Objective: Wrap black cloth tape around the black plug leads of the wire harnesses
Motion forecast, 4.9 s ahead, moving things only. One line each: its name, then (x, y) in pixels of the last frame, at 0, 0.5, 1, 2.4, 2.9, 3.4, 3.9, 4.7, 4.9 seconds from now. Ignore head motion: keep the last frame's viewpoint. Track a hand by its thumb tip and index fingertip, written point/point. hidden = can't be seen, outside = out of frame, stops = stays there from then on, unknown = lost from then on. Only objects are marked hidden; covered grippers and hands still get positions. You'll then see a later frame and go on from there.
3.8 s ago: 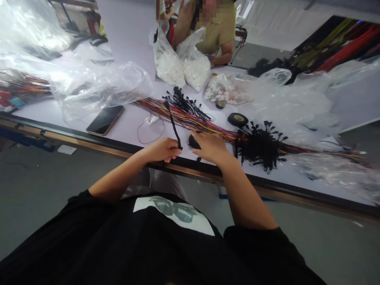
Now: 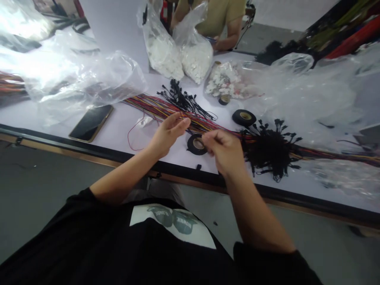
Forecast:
large black cloth tape roll: (197, 144) (197, 144) (197, 144) (188, 159) (192, 146) (184, 171) (186, 155) (179, 183) (184, 155)
black plug lead: (199, 135) (196, 163) (194, 167) (194, 149) (193, 157) (195, 168) (189, 161) (194, 163) (191, 165)
left hand: (188, 119)/(187, 117) (193, 169)/(192, 172) (189, 173)/(186, 176) (183, 158)/(178, 158) (188, 164)/(179, 158) (184, 167)/(183, 164) (185, 163)/(182, 166) (181, 210)/(187, 165) (186, 172)/(183, 162)
right hand: (202, 135)/(200, 138) (199, 155)/(196, 153) (203, 158)/(198, 154) (185, 167)/(184, 162) (190, 161)/(183, 152) (197, 165)/(192, 162) (188, 160)/(189, 159) (194, 155)/(196, 160) (191, 163)/(193, 166)

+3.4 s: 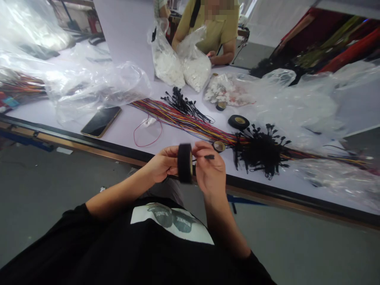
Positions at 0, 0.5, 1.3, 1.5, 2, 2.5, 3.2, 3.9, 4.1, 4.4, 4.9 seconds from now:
large black cloth tape roll: (185, 163) (188, 149) (181, 172) (185, 149) (182, 140) (181, 178) (176, 146) (186, 143) (186, 141) (176, 146) (186, 151)
black plug lead: (195, 160) (190, 155) (194, 156) (191, 158) (192, 156) (195, 158) (196, 161) (204, 159) (205, 157) (206, 156) (209, 160)
left hand: (186, 159)/(184, 158) (186, 156)/(184, 159) (182, 194)/(188, 157) (187, 164)/(185, 156) (186, 154)/(180, 145) (185, 193)/(188, 160) (187, 152)/(184, 158) (188, 158)/(185, 160) (190, 156)/(182, 147) (185, 155)/(182, 156) (188, 160)/(184, 157)
right hand: (197, 156)/(192, 155) (189, 154)/(190, 154) (194, 150)/(196, 155) (191, 156)/(193, 159) (192, 152)/(190, 155) (192, 154)/(193, 159) (189, 157)/(189, 159) (189, 156)/(190, 156) (191, 153)/(193, 155) (192, 151)/(195, 155) (193, 155)/(197, 159)

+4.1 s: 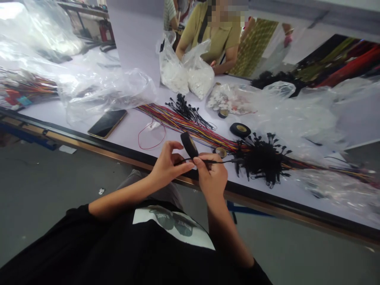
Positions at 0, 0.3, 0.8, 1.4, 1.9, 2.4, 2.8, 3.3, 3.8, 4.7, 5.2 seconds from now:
large black cloth tape roll: (189, 146) (180, 149) (188, 155) (182, 150) (186, 160) (185, 148) (180, 166) (185, 164) (184, 147) (178, 172) (190, 170)
black plug lead: (208, 162) (208, 161) (211, 164) (212, 169) (212, 165) (214, 167) (218, 160) (216, 165) (218, 167) stops
left hand: (193, 160)/(185, 151) (189, 158)/(185, 159) (190, 164)/(187, 161) (186, 151)/(190, 159) (191, 166)/(185, 161) (190, 159)/(183, 150) (191, 185)/(190, 159) (191, 165)/(189, 162) (186, 161)/(188, 161) (188, 158)/(183, 163) (186, 172)/(187, 164)
right hand: (194, 157)/(195, 159) (195, 155)/(197, 159) (195, 159)/(199, 164) (193, 159)/(194, 163) (195, 158)/(197, 163) (194, 158)/(194, 161) (197, 155)/(198, 162) (195, 159)/(200, 165) (191, 160)/(192, 160) (193, 162)/(195, 171) (190, 160)/(195, 169)

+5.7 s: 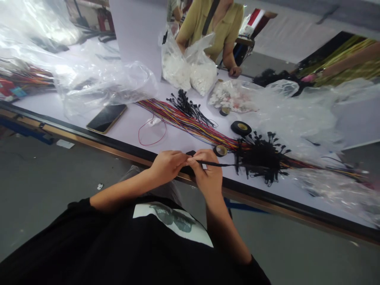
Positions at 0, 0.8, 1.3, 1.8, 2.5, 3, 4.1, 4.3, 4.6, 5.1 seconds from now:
large black cloth tape roll: (190, 162) (192, 165) (189, 162) (195, 150) (199, 138) stops
black plug lead: (218, 165) (195, 134) (187, 136) (187, 133) (199, 147) (268, 150) hidden hidden hidden hidden
black plug lead: hidden hidden hidden hidden hidden hidden (196, 117) (190, 123) (182, 126) (190, 120)
left hand: (186, 159)/(187, 163) (191, 164)/(183, 161) (179, 162)/(183, 161) (180, 155)/(180, 156) (185, 158)/(187, 160) (199, 154)/(201, 143) (187, 117)/(188, 117) (188, 111)/(188, 112) (190, 118)/(189, 117) (194, 122)/(192, 120)
right hand: (190, 157)/(190, 163) (190, 160)/(184, 155) (187, 161)/(184, 156) (186, 154)/(183, 152) (193, 152)/(190, 146) (250, 149)/(254, 156) (198, 114)/(195, 123) (184, 125)/(187, 134) (192, 118)/(191, 108) (190, 125)/(190, 113)

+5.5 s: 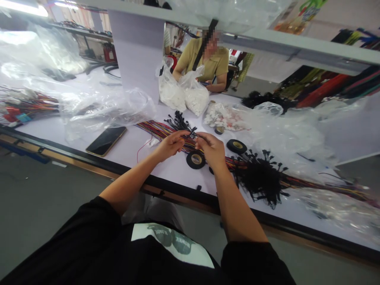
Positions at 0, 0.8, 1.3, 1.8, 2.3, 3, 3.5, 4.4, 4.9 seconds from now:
large black cloth tape roll: (196, 159) (196, 159) (196, 159) (196, 157) (198, 157) (197, 173) (198, 179) (194, 196) (189, 163)
black plug lead: (187, 138) (180, 148) (176, 152) (187, 152) (191, 150) (195, 166) (197, 170) (199, 178) (198, 175)
left hand: (184, 142)/(190, 135) (187, 147)/(186, 145) (188, 145)/(184, 147) (195, 158)/(196, 153) (196, 158)/(191, 158) (193, 170)/(190, 168) (195, 171)/(189, 174) (195, 183)/(191, 177) (194, 168)/(189, 164)
right hand: (198, 137)/(194, 133) (195, 139)/(193, 137) (205, 154)/(199, 146) (195, 163)/(194, 160) (198, 157)/(195, 153) (193, 168)/(191, 173) (194, 173)/(190, 170) (198, 175)/(195, 174) (197, 171)/(197, 173)

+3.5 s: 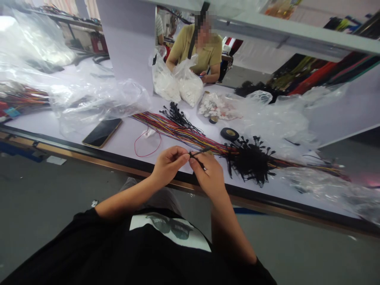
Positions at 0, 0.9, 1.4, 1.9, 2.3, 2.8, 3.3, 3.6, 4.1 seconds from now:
large black cloth tape roll: (194, 160) (191, 174) (185, 145) (188, 165) (186, 158) (180, 149) (186, 169) (186, 148) (179, 164)
black plug lead: (193, 154) (195, 161) (194, 158) (194, 161) (196, 160) (194, 159) (196, 164) (199, 163) (202, 159)
left hand: (191, 154)/(186, 158) (191, 165)/(188, 161) (190, 151)/(185, 150) (192, 175)/(189, 158) (188, 160)/(189, 163) (180, 154)/(186, 154) (187, 179)/(186, 163) (187, 162)/(182, 162) (186, 186)/(189, 156)
right hand: (190, 157)/(187, 156) (194, 158)/(191, 158) (193, 155)/(193, 157) (195, 157)/(196, 160) (189, 158)/(190, 159) (194, 158)/(195, 162) (194, 159)/(195, 164) (189, 159)/(189, 162) (196, 154)/(199, 160)

